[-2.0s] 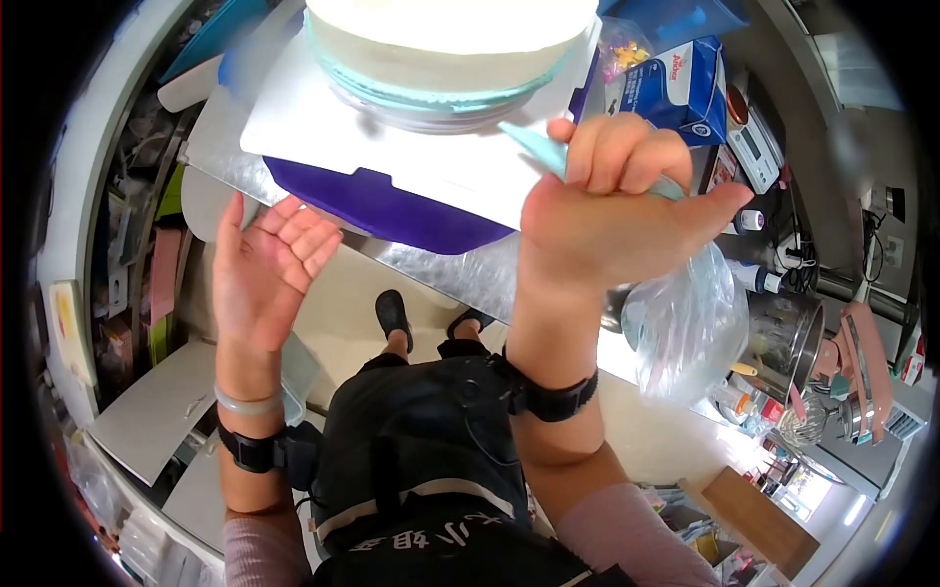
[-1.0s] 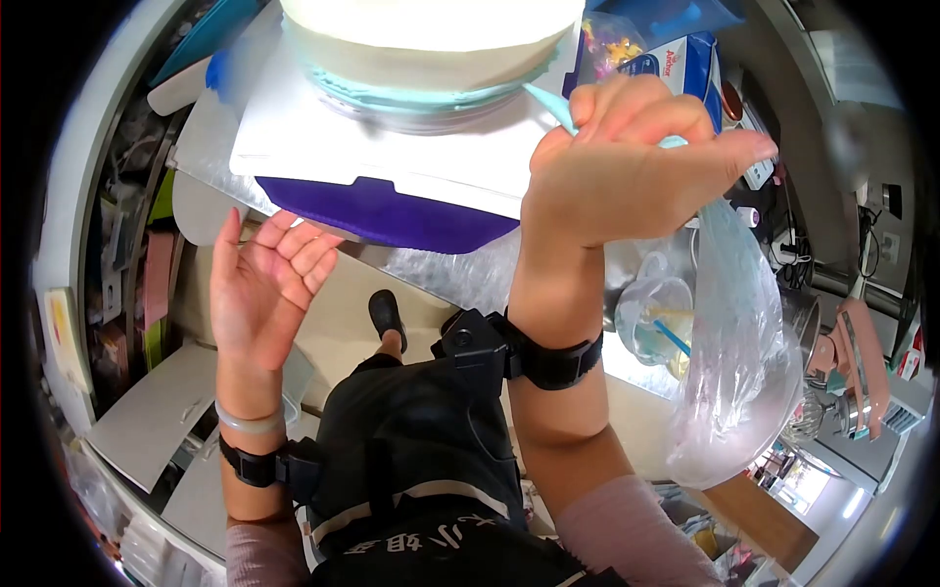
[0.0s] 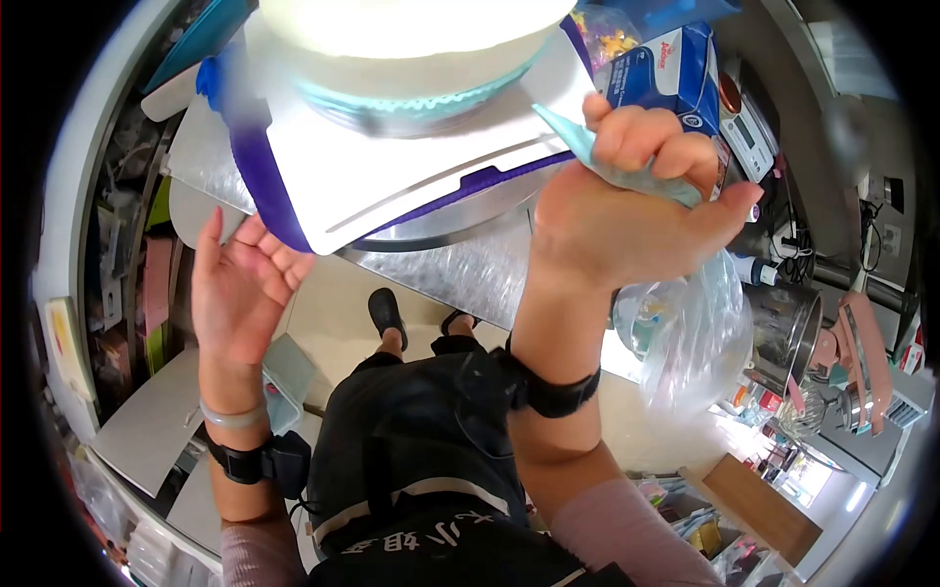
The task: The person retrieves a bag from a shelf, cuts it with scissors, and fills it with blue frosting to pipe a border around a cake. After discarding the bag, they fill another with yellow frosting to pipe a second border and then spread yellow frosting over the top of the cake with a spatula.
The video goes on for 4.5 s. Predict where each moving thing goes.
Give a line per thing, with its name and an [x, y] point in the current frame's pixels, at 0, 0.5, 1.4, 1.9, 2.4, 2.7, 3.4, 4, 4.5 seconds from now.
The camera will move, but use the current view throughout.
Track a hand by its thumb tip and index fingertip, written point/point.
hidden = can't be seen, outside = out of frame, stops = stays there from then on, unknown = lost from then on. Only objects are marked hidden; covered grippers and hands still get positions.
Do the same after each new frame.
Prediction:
clear plastic piping bag: [687, 271] [695, 283] [761, 480] [768, 465] [751, 446] [742, 450] [713, 460] [687, 488] [543, 433]
white frosted cake with blue border: [411, 44] [417, 44] [434, 9] [434, 9] [434, 9] [434, 9] [434, 9] [423, 18] [410, 35]
white square cake board: [404, 154] [386, 149] [432, 135] [432, 135] [432, 135] [432, 135] [432, 135] [425, 144] [382, 143]
purple tray: [279, 198] [408, 196] [466, 181] [466, 181] [466, 181] [466, 181] [466, 181] [511, 172] [409, 195]
round metal cake turntable: [426, 232] [393, 228] [369, 233] [369, 233] [369, 233] [369, 233] [369, 233] [311, 213] [300, 232]
left hand: [218, 206]/[284, 191] [215, 212]/[275, 210] [743, 476]/[759, 448] [751, 479]/[746, 476] [731, 466]/[737, 456] [712, 479]/[720, 461] [704, 481]/[702, 477] [385, 285]/[383, 247] [382, 284]/[377, 248]
right hand: [755, 203]/[650, 170] [739, 176]/[586, 145] [712, 422]/[645, 399] [770, 370]/[726, 341] [707, 358]/[699, 343] [690, 369]/[698, 356] [673, 346]/[677, 337] [679, 309]/[688, 282] [433, 192]/[454, 166]

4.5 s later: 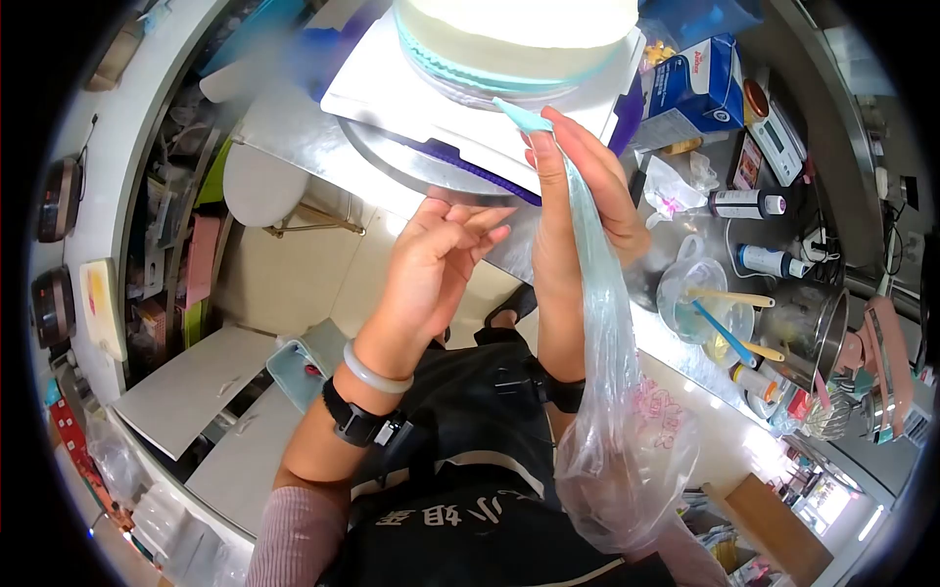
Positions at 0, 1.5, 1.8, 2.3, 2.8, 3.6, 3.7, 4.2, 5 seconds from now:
clear plastic piping bag: [611, 345] [607, 346] [595, 339] [610, 335] [631, 337] [665, 454] [667, 445] [635, 411] [739, 498]
white square cake board: [477, 114] [492, 126] [482, 121] [493, 130] [499, 129] [503, 118] stops
purple tray: [485, 169] [439, 165] [442, 166] [435, 172] [513, 188] [511, 180] stops
round metal cake turntable: [419, 164] [408, 158] [408, 156] [399, 153] [370, 141] [349, 93] stops
left hand: [472, 227]/[467, 198] [425, 211]/[423, 192] [429, 210]/[428, 194] [400, 197]/[401, 183] [355, 165]/[369, 141] [664, 387]/[673, 371] [657, 377]/[662, 360] [632, 351]/[603, 333] [770, 407]/[805, 384]
right hand: [532, 144]/[550, 125] [576, 133]/[589, 115] [530, 127]/[548, 115] [559, 123]/[569, 117] [593, 126]/[607, 121] [642, 261]/[640, 198] [673, 248]/[637, 176] [578, 150]/[543, 118] [794, 323]/[749, 266]

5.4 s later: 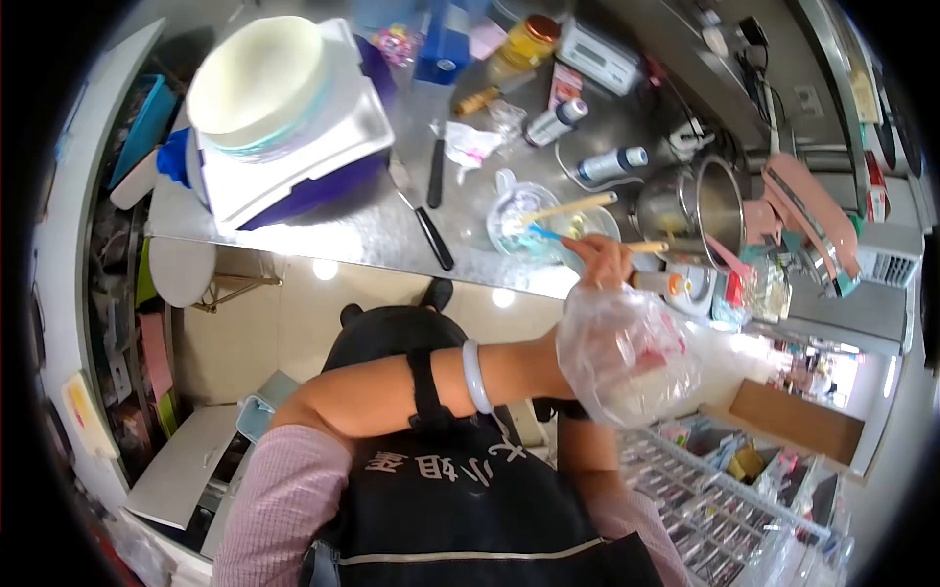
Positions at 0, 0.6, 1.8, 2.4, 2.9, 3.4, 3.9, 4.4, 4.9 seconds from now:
clear plastic piping bag: [620, 345] [605, 316] [591, 329] [165, 374] [151, 410] [156, 374] [356, 257] [513, 193] [205, 358]
left hand: [665, 355]/[637, 264] [628, 332]/[621, 298] [603, 334]/[610, 312] [123, 379]/[177, 424] [116, 402]/[156, 443] [127, 347]/[144, 341] [329, 218]/[405, 205] [575, 223]/[583, 243] [99, 300]/[169, 351]
right hand: [595, 253]/[571, 238] [534, 225]/[528, 225] [532, 243]/[531, 239] [533, 216]/[530, 222] [462, 136]/[484, 123] [383, 203]/[398, 181] [362, 261]/[330, 285] [464, 290]/[470, 288] [323, 445]/[337, 453]

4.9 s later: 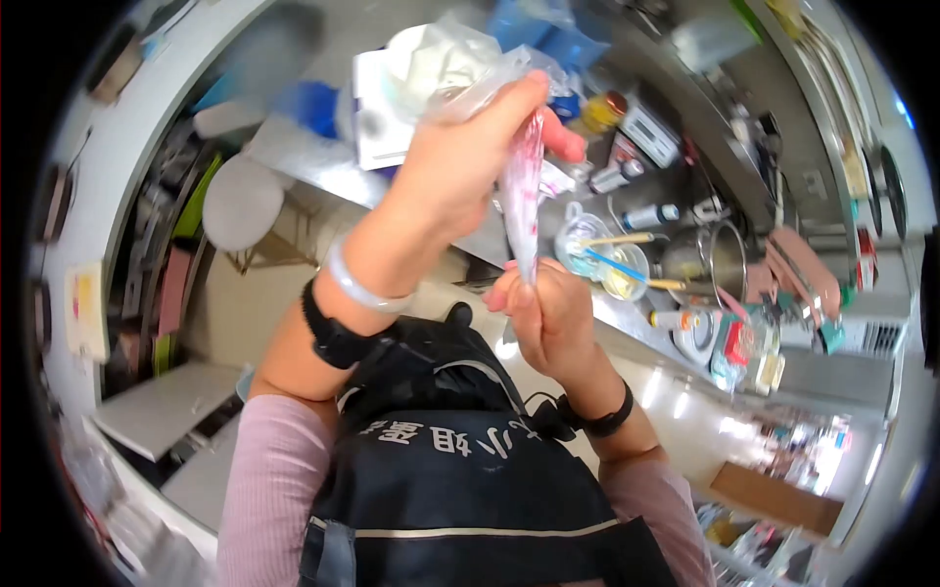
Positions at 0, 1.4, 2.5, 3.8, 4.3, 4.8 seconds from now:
clear plastic piping bag: [521, 169] [260, 418] [272, 414] [278, 418] [278, 418] [281, 410]
left hand: [546, 96]/[551, 141] [253, 422]/[261, 418] [268, 412]/[273, 406] [275, 420]/[278, 418] [272, 419]/[275, 418] [280, 417]/[279, 409]
right hand: [510, 285]/[517, 295] [255, 408]/[251, 410] [266, 407]/[266, 407] [270, 403]/[272, 410] [269, 407]/[269, 412] [273, 398]/[271, 401]

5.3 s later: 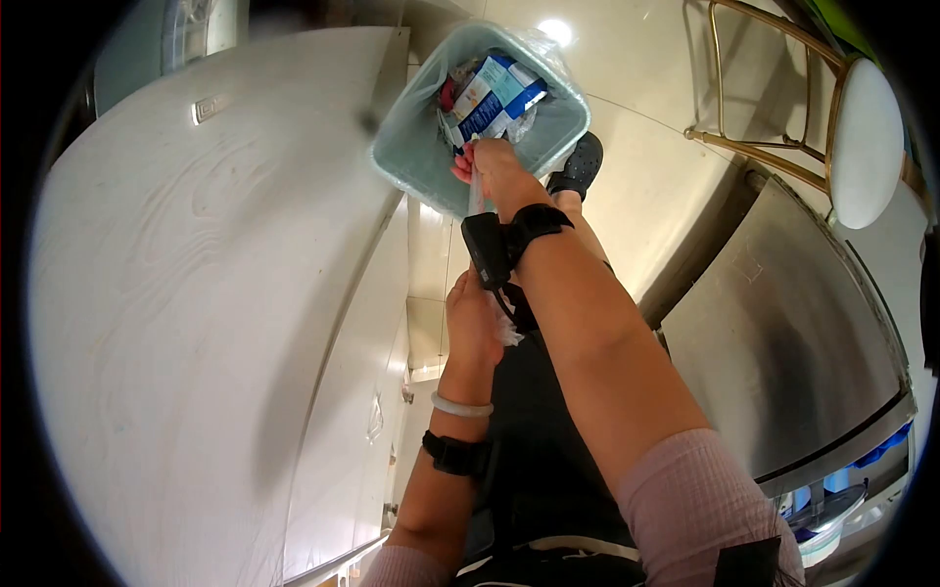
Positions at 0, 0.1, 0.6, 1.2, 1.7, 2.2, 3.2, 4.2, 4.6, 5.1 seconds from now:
clear plastic piping bag: [476, 205] [475, 204] [424, 315] outside hidden outside [613, 569] [650, 579] [656, 582] [659, 572]
clear cup of blue frosting: hidden hidden hidden [699, 525] [699, 525] [699, 525] [700, 526] [720, 524] stops
blue spatula: hidden hidden hidden [682, 541] [682, 541] [682, 541] [681, 540] [719, 538] stops
pale yellow spatula: hidden hidden hidden [696, 540] [696, 540] [696, 540] [695, 536] [729, 535] stops
left hand: [475, 262]/[494, 265] [473, 265]/[492, 272] [410, 364]/[421, 393] outside unknown
right hand: [474, 141]/[466, 139] [472, 140]/[464, 139] [464, 139]/[467, 138] [846, 513]/[858, 488] [866, 458]/[867, 451] outside [618, 567]/[620, 564] [652, 575]/[653, 573] [657, 575]/[659, 577] [661, 574]/[669, 567]

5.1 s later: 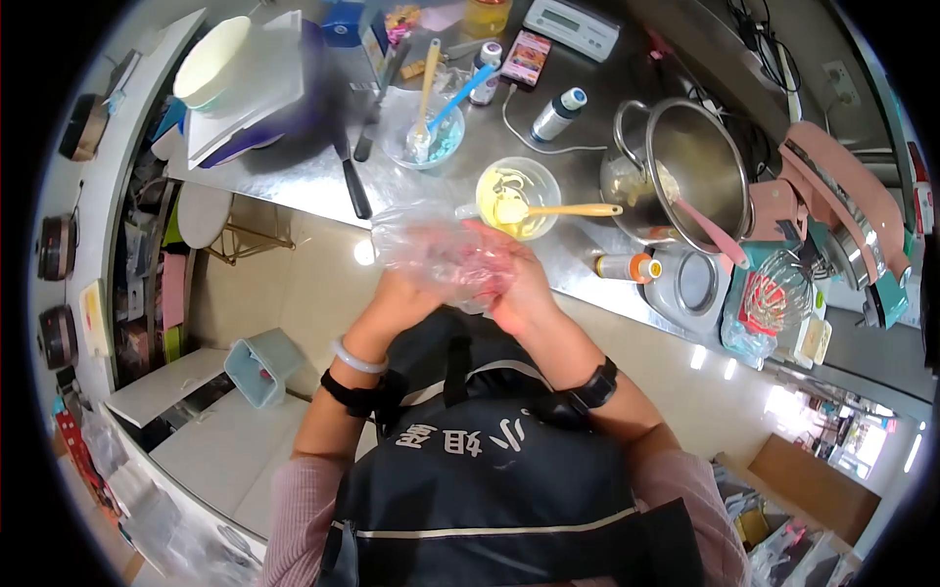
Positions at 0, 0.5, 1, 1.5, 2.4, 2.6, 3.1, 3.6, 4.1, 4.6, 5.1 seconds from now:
clear plastic piping bag: [444, 261] [425, 279] [421, 253] [457, 239] [455, 238] [442, 237] [478, 249] [458, 228] [461, 213] [425, 203] [448, 210]
orange-yellow spatula: [562, 210] [562, 210] [541, 213] [544, 219] [511, 247] [543, 210] [527, 229] [535, 201] [534, 202] [554, 201] [547, 192]
left hand: [459, 278]/[454, 232] [438, 264]/[453, 236] [441, 248]/[451, 242] [487, 235]/[495, 222] [497, 245]/[475, 198] [487, 242]/[459, 205] [514, 256]/[490, 224] [492, 227]/[470, 201] [497, 221]/[470, 181] [463, 212]/[424, 163] [448, 204]/[453, 161]
right hand: [480, 240]/[474, 218] [445, 251]/[437, 257] [566, 215]/[575, 212] [563, 221]/[572, 226] [557, 268]/[550, 252] [590, 240]/[588, 229] [559, 238]/[563, 246] [560, 216]/[568, 226] [557, 227]/[547, 228] [595, 241]/[589, 225] [506, 193]/[480, 201]

